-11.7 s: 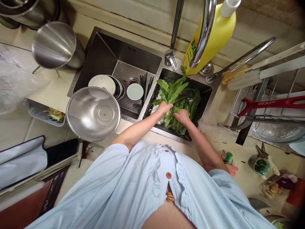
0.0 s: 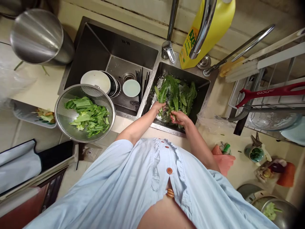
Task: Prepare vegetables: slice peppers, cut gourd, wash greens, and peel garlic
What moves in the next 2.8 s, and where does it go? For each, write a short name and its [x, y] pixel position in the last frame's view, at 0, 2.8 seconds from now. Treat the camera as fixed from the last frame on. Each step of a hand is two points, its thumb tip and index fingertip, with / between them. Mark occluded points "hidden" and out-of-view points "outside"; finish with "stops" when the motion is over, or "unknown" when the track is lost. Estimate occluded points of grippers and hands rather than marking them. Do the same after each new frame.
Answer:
right hand: [171, 112]/[171, 114] [172, 102]/[173, 103]

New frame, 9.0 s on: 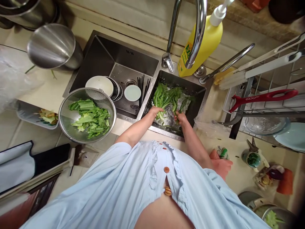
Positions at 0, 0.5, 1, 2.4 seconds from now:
bunch of leafy greens: [167, 102] [166, 100] [163, 91] [160, 84]
left hand: [165, 111]/[161, 108] [165, 111]/[161, 108] [168, 98]/[166, 94] [160, 96]/[158, 93]

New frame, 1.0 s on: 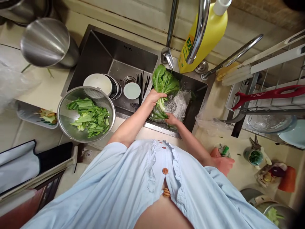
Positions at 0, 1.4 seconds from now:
bunch of leafy greens: [163, 88] [159, 81]
left hand: [168, 96]/[166, 92] [160, 93]/[158, 91]
right hand: [163, 120]/[162, 118] [150, 105]/[151, 105]

